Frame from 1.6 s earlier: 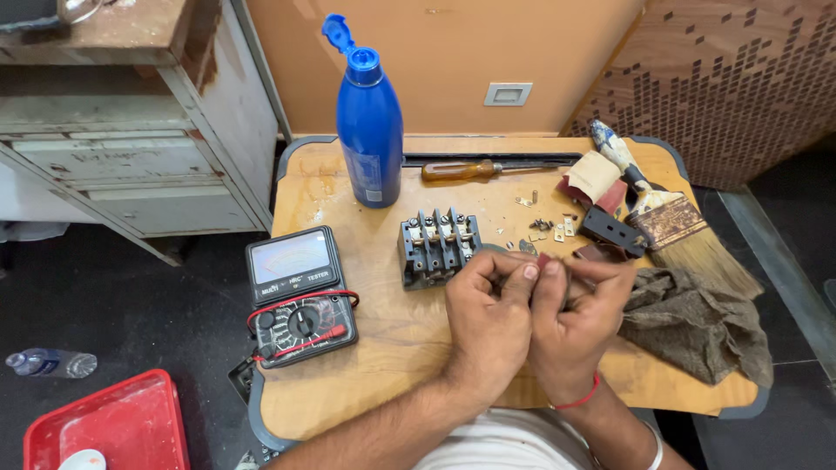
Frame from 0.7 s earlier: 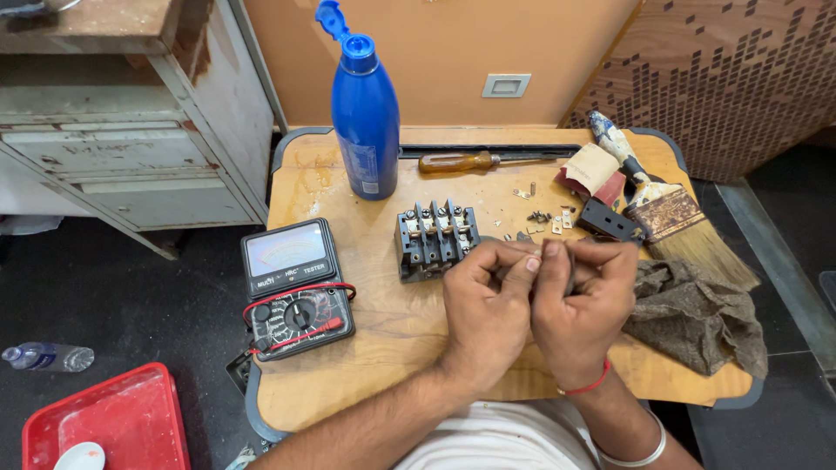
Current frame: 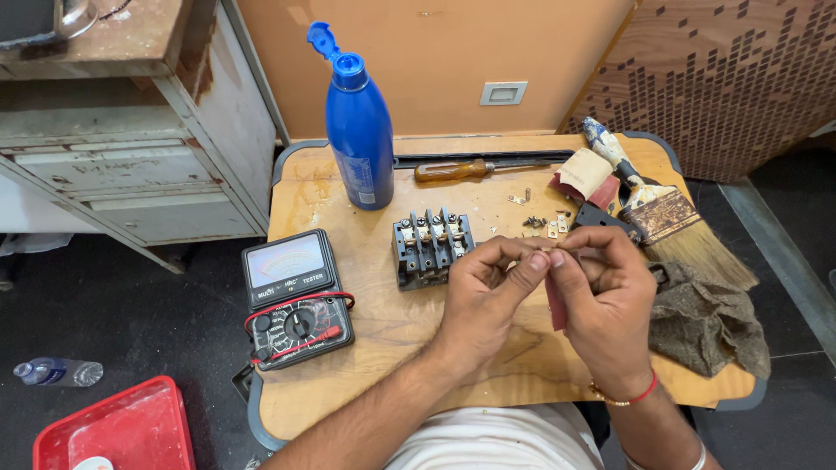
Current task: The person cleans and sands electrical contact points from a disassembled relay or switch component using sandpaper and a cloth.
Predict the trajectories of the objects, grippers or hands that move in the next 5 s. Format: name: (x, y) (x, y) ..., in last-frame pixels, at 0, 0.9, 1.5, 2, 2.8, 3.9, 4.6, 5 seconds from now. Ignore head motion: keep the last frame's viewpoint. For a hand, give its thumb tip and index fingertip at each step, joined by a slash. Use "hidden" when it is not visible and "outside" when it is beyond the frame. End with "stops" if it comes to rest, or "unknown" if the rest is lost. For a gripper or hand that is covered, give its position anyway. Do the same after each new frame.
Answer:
folded red sandpaper piece: (555, 298) (548, 295) (543, 293) (533, 301) (556, 298) (537, 288) (581, 241) (561, 332)
small metal contact strip: (546, 252) hidden hidden (537, 250) hidden hidden (541, 287) (535, 276)
left hand: (538, 263)/(545, 262) (533, 268)/(535, 270) (535, 274)/(535, 272) (524, 266)/(529, 268) (543, 278)/(544, 278) (532, 287)/(525, 293) (536, 301)/(531, 307) (528, 291)/(527, 292)
right hand: (558, 255)/(566, 248) (544, 256)/(566, 261) (549, 255)/(566, 265) (539, 264)/(557, 274) (573, 265)/(579, 241) (547, 245)/(556, 250) (582, 201)/(584, 206) (548, 292)/(542, 283)

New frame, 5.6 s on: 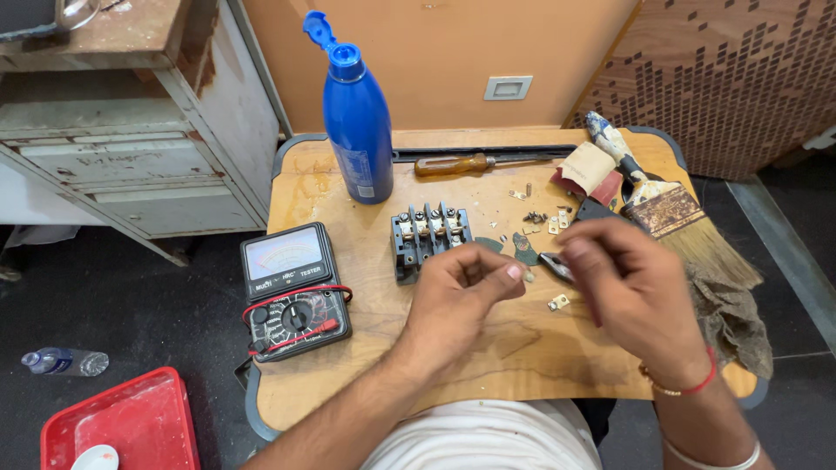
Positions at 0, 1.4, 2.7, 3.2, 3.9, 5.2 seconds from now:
folded red sandpaper piece: (592, 305) (518, 287) (539, 280) (545, 265) (526, 285) (546, 259)
left hand: (520, 268)/(522, 273) (515, 260)/(519, 263) (525, 276)/(529, 276) (533, 276)/(537, 281) (524, 267)/(527, 272) (536, 282)/(536, 284)
right hand: (573, 251)/(562, 249) (536, 253)/(567, 250) (551, 238)/(552, 248) (555, 236)/(560, 250) (548, 235)/(552, 242) (560, 235)/(582, 232)

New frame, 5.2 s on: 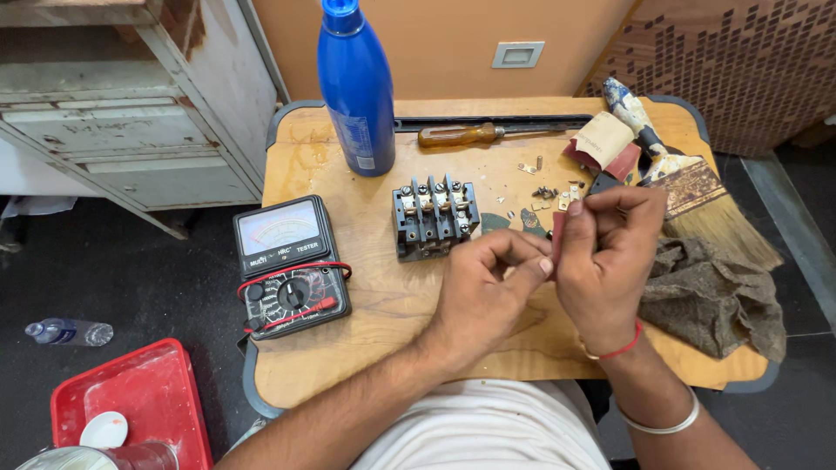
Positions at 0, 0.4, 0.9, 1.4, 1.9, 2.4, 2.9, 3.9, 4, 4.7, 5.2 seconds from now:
folded red sandpaper piece: (558, 240) (600, 221) (579, 295) (553, 264) (538, 270) (536, 278) (544, 267) (559, 299) (564, 298) (538, 264) (543, 272)
left hand: (546, 264)/(546, 266) (540, 261)/(540, 261) (537, 264)/(529, 251) (541, 267)/(546, 266) (533, 256)/(540, 259) (538, 257)/(548, 260) (537, 264)/(547, 267) (532, 262)/(535, 266) (526, 266)/(533, 266) (530, 272)/(534, 272) (534, 274)/(537, 273)
right hand: (574, 214)/(598, 211) (621, 171)/(635, 167) (576, 248)/(565, 251) (579, 231)/(590, 222) (564, 239)/(599, 251) (567, 242)/(604, 254) (569, 232)/(606, 245) (556, 254)/(550, 256) (555, 252)/(546, 252) (552, 234)/(588, 226) (557, 240)/(597, 240)

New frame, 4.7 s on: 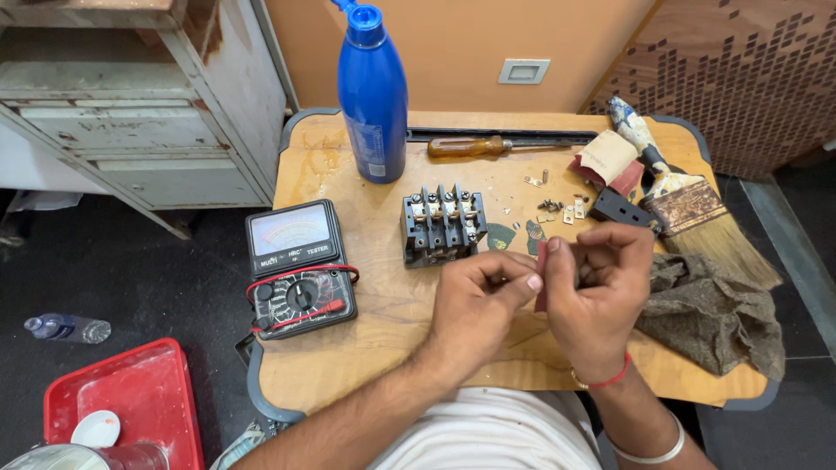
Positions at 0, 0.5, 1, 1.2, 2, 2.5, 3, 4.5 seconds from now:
folded red sandpaper piece: (541, 274) (546, 282) (537, 298) (540, 269) (540, 269) (555, 335) (569, 325) (530, 298)
left hand: (533, 282)/(537, 282) (537, 284)/(540, 283) (538, 280)/(542, 277) (540, 293)/(547, 295) (542, 301)/(543, 301) (523, 276)/(529, 274) (523, 279)/(535, 278) (526, 270)/(532, 275)
right hand: (555, 245)/(590, 238) (560, 252)/(599, 252) (552, 256)/(591, 252) (554, 245)/(580, 231) (548, 244)/(578, 229) (537, 295)/(542, 286) (550, 279)/(550, 271) (550, 252)/(584, 248)

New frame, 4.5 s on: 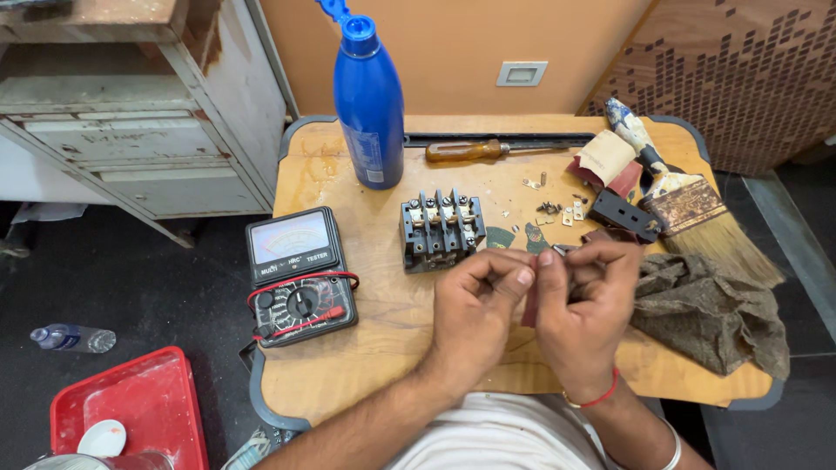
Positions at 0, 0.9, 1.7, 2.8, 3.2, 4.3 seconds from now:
folded red sandpaper piece: (530, 299) (536, 291) (543, 271) (530, 294) (529, 283) (545, 239)
gray-brown cloth rag: (709, 313) (709, 313) (709, 313) (709, 313) (709, 313) (565, 313)
left hand: (525, 272)/(531, 277) (535, 270)/(542, 269) (537, 281)/(543, 284) (528, 302)/(509, 267) (535, 299)/(520, 264) (537, 286)/(555, 269)
right hand: (549, 253)/(583, 249) (561, 248)/(597, 248) (561, 253)/(596, 252) (534, 260)/(557, 247) (540, 256)/(565, 244) (572, 308)/(557, 264)

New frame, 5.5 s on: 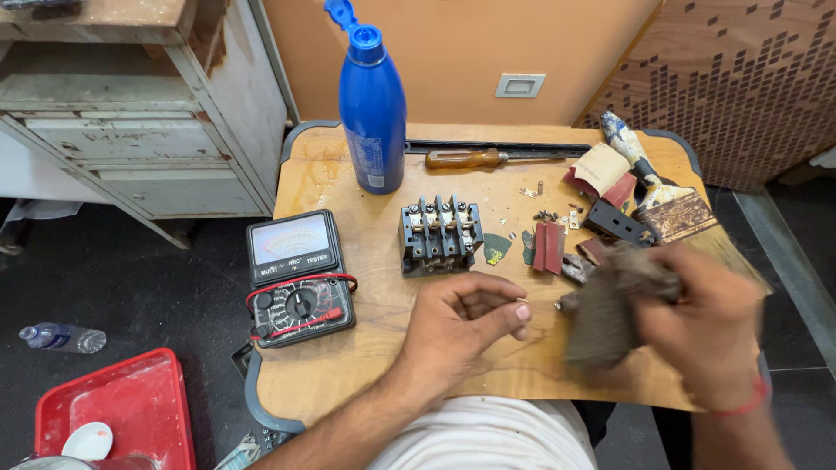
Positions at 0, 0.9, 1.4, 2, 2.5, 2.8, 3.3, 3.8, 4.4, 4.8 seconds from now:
small metal contact strip: (521, 300) (488, 299) (495, 239) (461, 216) (468, 224) (468, 226) (466, 233) (476, 236) (466, 238) (466, 238)
gray-brown cloth rag: (617, 303) (626, 348) stops
left hand: (519, 315)/(521, 299) (484, 309)/(482, 268) (476, 299)/(451, 268) (477, 268)/(431, 199) (474, 266)/(443, 197) (468, 265)/(446, 200) stops
right hand: (633, 273)/(641, 255) (506, 310)/(501, 293) (514, 239)/(509, 235) (476, 215)/(468, 210) (484, 222)/(475, 216) (483, 220)/(474, 216) (481, 231)/(473, 228) (484, 224)/(487, 224) (539, 197)/(511, 193) (563, 191)/(557, 180)

